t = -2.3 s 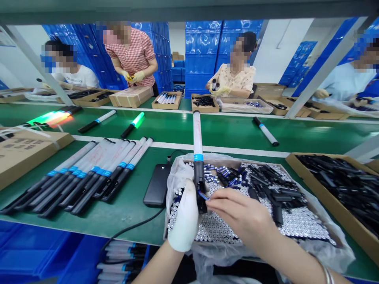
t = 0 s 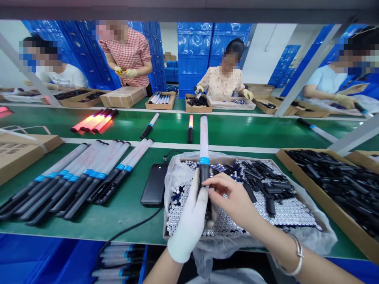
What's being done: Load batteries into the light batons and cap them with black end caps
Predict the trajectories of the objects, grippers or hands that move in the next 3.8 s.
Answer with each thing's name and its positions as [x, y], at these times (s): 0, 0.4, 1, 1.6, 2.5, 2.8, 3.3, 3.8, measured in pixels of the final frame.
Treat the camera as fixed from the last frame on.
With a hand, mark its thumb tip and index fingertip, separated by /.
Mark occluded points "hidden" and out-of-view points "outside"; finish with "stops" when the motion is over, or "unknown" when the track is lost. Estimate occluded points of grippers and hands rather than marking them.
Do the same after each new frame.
light baton with black handle: [204, 163] [202, 166] [198, 170] [205, 166] [202, 166] [200, 166] [229, 160] [281, 153]
right hand: [209, 190]/[202, 183] [206, 187]/[202, 178] [205, 176]/[203, 175] [201, 178]/[202, 177] [201, 184]/[199, 185] [200, 185]/[194, 187] [279, 179]/[266, 175] [315, 165]/[309, 157]

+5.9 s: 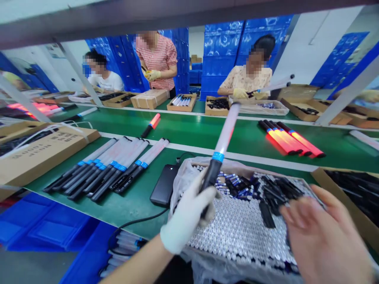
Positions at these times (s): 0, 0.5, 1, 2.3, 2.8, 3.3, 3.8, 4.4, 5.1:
light baton with black handle: [217, 159] [246, 121] [313, 150] stops
light baton with black handle: [143, 165] [143, 165] [148, 167] hidden [212, 169] [205, 172] [204, 175] [211, 178] [210, 173]
left hand: [215, 185]/[211, 168] [223, 133]/[217, 131] [136, 185]/[135, 183] unknown

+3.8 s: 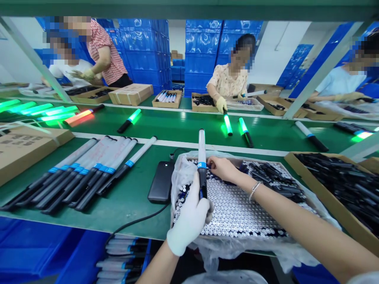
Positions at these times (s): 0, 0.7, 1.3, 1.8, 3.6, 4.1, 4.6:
light baton with black handle: [202, 167] [211, 169] [211, 165] [201, 168] [213, 168] [221, 162] [229, 157]
left hand: [208, 202]/[194, 176] [211, 197]/[206, 178] [211, 191]/[200, 174] [205, 199]/[193, 174] [207, 185]/[205, 179] unknown
right hand: [214, 169]/[208, 166] [215, 196]/[209, 199] [213, 196]/[209, 192] [211, 165]/[207, 164] [207, 191]/[201, 190] [345, 185]/[331, 180] [352, 168]/[340, 161]

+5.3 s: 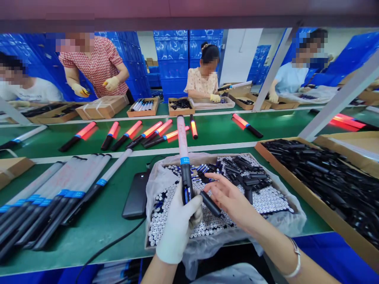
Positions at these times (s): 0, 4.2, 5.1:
left hand: [205, 195]/[196, 187] [95, 203]/[96, 190] unknown

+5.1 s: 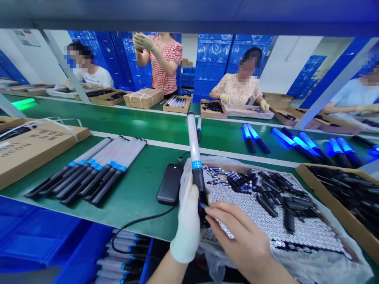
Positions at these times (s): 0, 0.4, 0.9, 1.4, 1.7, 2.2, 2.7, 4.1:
blue battery: hidden hidden hidden [233, 177] [209, 199] hidden hidden hidden
right hand: [215, 219]/[206, 215] [216, 215]/[210, 221] [228, 179]/[222, 179] [226, 180]/[220, 178] [219, 200]/[208, 202] [224, 180]/[219, 180] [214, 182]/[212, 180] [214, 195]/[212, 196]

